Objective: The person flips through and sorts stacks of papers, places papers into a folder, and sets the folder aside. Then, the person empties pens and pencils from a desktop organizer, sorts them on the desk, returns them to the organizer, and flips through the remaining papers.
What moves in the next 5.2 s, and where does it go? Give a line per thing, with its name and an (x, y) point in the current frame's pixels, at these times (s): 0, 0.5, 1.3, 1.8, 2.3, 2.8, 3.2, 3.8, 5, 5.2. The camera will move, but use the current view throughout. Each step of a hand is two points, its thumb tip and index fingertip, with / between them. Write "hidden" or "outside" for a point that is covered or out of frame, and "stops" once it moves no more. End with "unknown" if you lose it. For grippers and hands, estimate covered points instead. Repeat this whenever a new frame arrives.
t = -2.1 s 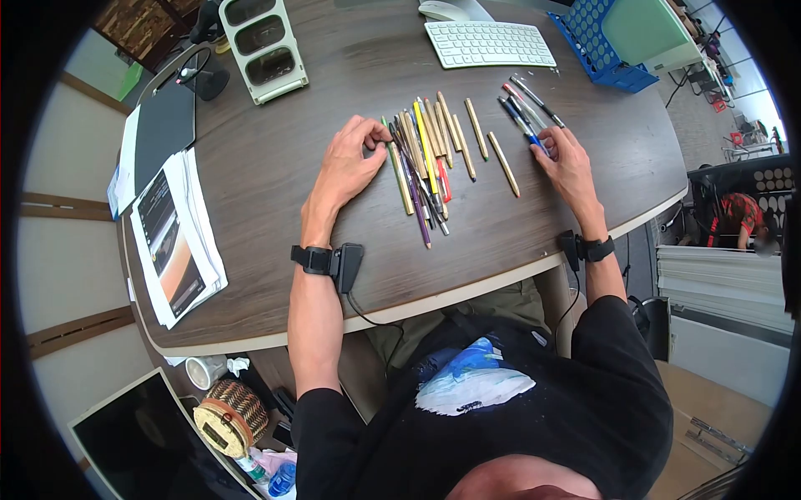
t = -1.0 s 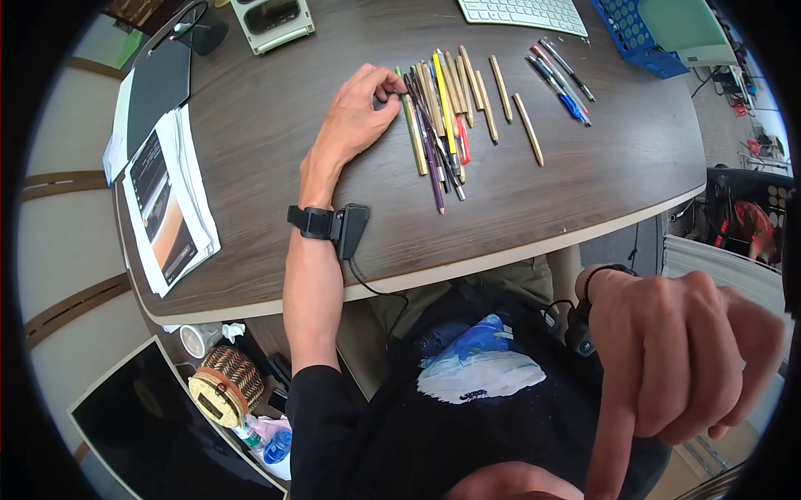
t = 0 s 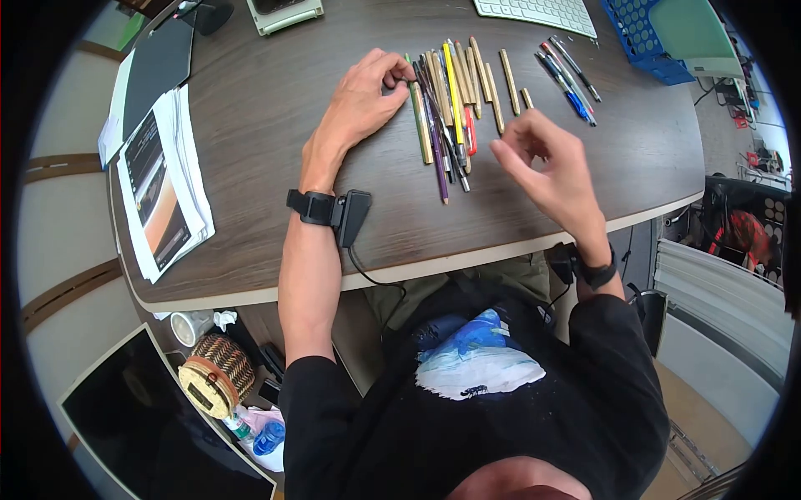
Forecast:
red pen: (471, 130) (469, 131) (513, 133) (583, 99) (580, 93) (574, 88) stops
clear pen with black cap: hidden hidden (503, 137) (562, 99) (544, 109) (537, 101) (554, 88) stops
right hand: (495, 151)/(509, 150) (459, 158)/(479, 137) (547, 160)/(555, 152) (591, 124)/(596, 122) (568, 118)/(573, 108) (552, 129)/(558, 116) (558, 110)/(562, 102) (460, 138)/(479, 130) (465, 135)/(477, 118) (463, 126)/(479, 113)

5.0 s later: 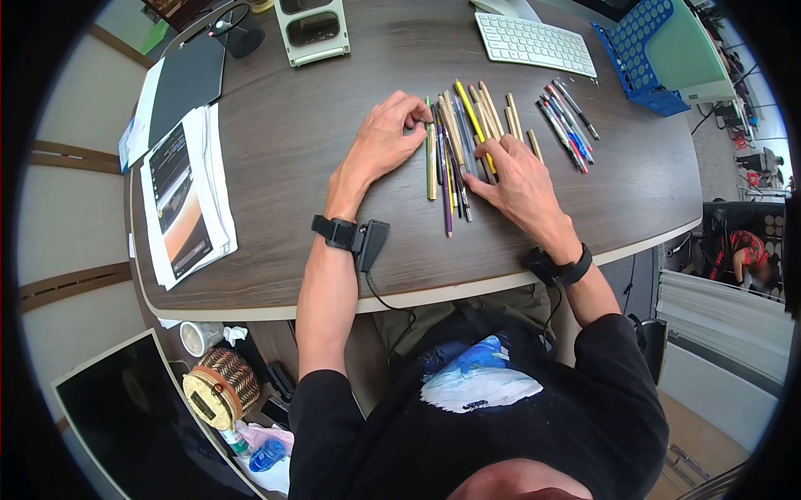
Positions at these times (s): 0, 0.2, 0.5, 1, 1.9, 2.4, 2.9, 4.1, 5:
pair of blue-gray pens: (467, 140) (467, 138) (469, 131) (490, 123) (484, 121) (493, 120) (480, 121) (484, 118) (512, 120)
right hand: (475, 174)/(486, 159) (473, 166)/(488, 154) (481, 157)/(494, 154) (525, 154)/(523, 155) (522, 151)/(507, 150) (532, 152)/(520, 144) (518, 156)/(512, 142) (525, 149)/(515, 140) (542, 159)/(531, 154)

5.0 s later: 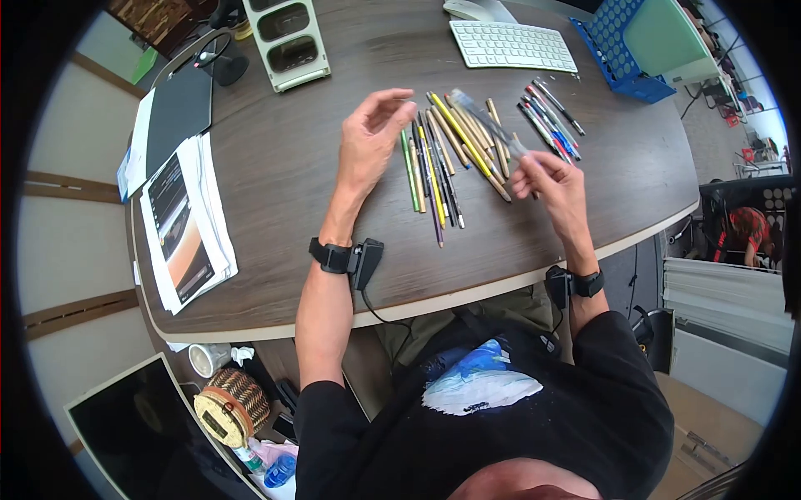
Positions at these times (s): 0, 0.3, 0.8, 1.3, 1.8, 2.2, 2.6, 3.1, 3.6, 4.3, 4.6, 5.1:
pair of blue-gray pens: (491, 126) (544, 134) (539, 128) stops
dark gray pen: hidden (417, 151) (417, 151) (417, 151) (417, 151) (417, 151) (417, 151) (417, 151) (417, 151) (411, 154) (415, 162) (528, 135)
bunch of long colored pencils: (434, 176) (434, 176) (434, 176) (434, 176) (434, 176) (427, 165) (427, 156) (431, 161) (444, 168) stops
left hand: (413, 110)/(413, 97) (381, 105)/(384, 105) (387, 112)/(384, 105) (391, 115)/(389, 108) stops
right hand: (524, 162)/(514, 158) (563, 164)/(566, 152) (550, 146)/(548, 129) (462, 197)/(460, 182) (443, 207)/(439, 187) (444, 207)/(440, 186) (434, 213)/(425, 193) (451, 213)/(442, 193) (443, 216)/(434, 190) (436, 196)/(432, 184) (450, 185)/(444, 171) (551, 159)/(552, 148)

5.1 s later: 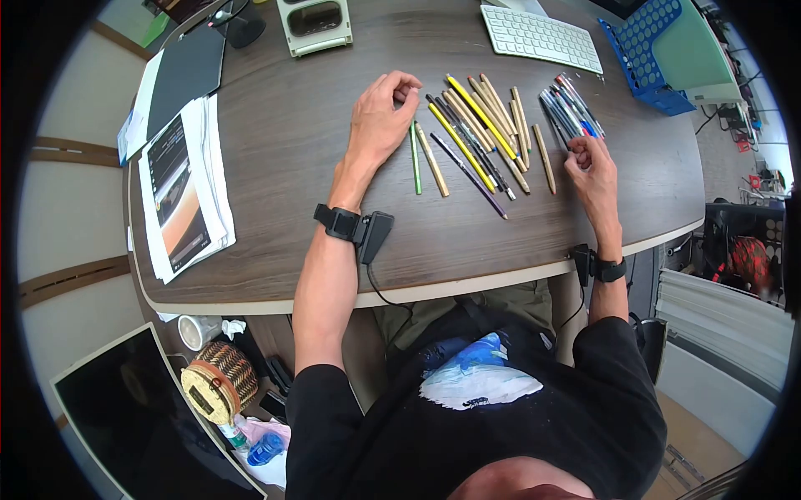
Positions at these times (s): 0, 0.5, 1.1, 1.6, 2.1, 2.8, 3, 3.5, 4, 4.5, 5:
yellow pencil: (482, 117) (484, 116) (472, 122) (449, 146) stops
short tan wooden pencil: (432, 159) (432, 159) (432, 159) (432, 159) (429, 152) (506, 127) hidden hidden hidden hidden hidden
bunch of tan wooden pencils: (494, 120) (494, 120) (494, 120) (494, 120) (494, 120) (494, 120) (494, 120) (491, 115) (462, 96) (451, 80) (457, 80)
right hand: (572, 155)/(574, 145) (519, 163)/(525, 153) (513, 167)/(522, 165) (481, 194)/(495, 189) (446, 192)/(452, 182) (530, 155)/(538, 145) (533, 163)/(532, 140) (524, 136)/(508, 103) (464, 124)/(462, 84) (475, 91)/(470, 61) (502, 113)/(511, 99)

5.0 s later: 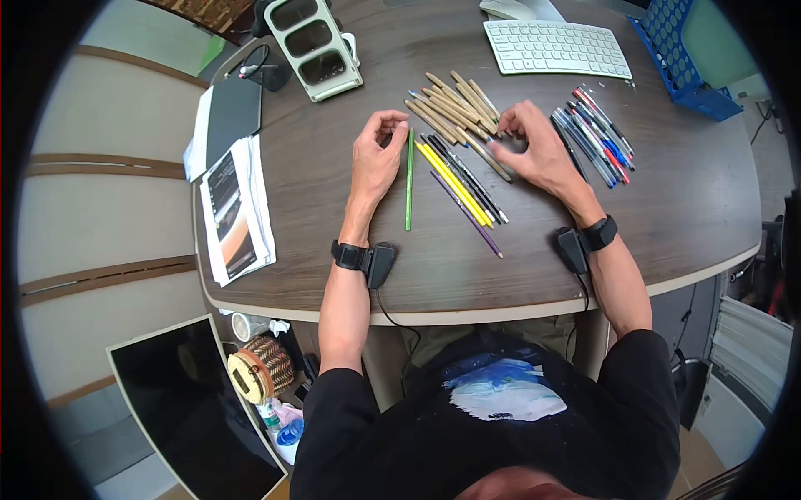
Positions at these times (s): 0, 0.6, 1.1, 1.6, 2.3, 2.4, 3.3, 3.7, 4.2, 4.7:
bunch of long colored pencils: (459, 184) (459, 184) (459, 184) (460, 185) (402, 198) (399, 201) (386, 206) (419, 203) (441, 216) (428, 218)
left hand: (405, 124)/(405, 120) (438, 133)/(435, 106) (447, 148)/(438, 113) (480, 191)/(415, 154) (420, 228)/(381, 200) (417, 229)/(377, 204) (391, 236)/(372, 215) (401, 242)/(397, 228) (422, 243)/(406, 208) (424, 242)/(392, 208)
right hand: (497, 145)/(507, 128) (497, 170)/(515, 144) (508, 159)/(520, 146) (506, 163)/(515, 154) (504, 151)/(509, 145) (504, 152)/(508, 146) (488, 170)/(494, 163) (483, 183)/(486, 169) (475, 222)/(471, 195) (470, 224)/(454, 202)

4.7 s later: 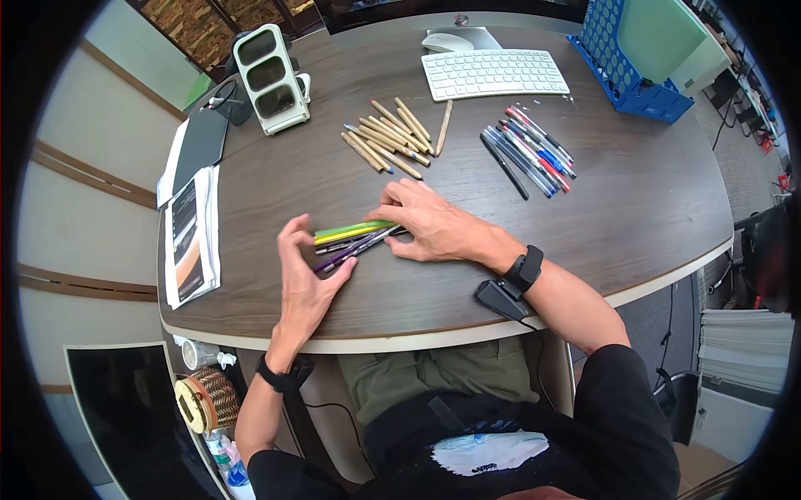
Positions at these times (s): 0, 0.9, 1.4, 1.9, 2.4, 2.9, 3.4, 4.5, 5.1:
bunch of long colored pencils: (355, 240) (363, 236) (327, 140) (413, 192) (439, 193) (418, 200) (432, 197) (450, 161) (267, 30)
left hand: (349, 263)/(316, 226) (343, 253)/(333, 238) (353, 184)/(361, 167) (411, 222)/(403, 196) (429, 253)/(415, 216) (306, 171)/(300, 157) (286, 129)/(268, 113) (265, 161)/(269, 150) (267, 174)/(273, 166)
right hand: (394, 241)/(375, 219) (385, 240)/(370, 218) (387, 203)/(372, 156) (372, 219)/(374, 196) (408, 174)/(416, 203) (377, 214)/(398, 222) (394, 189)/(413, 202) (433, 136)/(431, 158) (254, 17)/(263, 32)

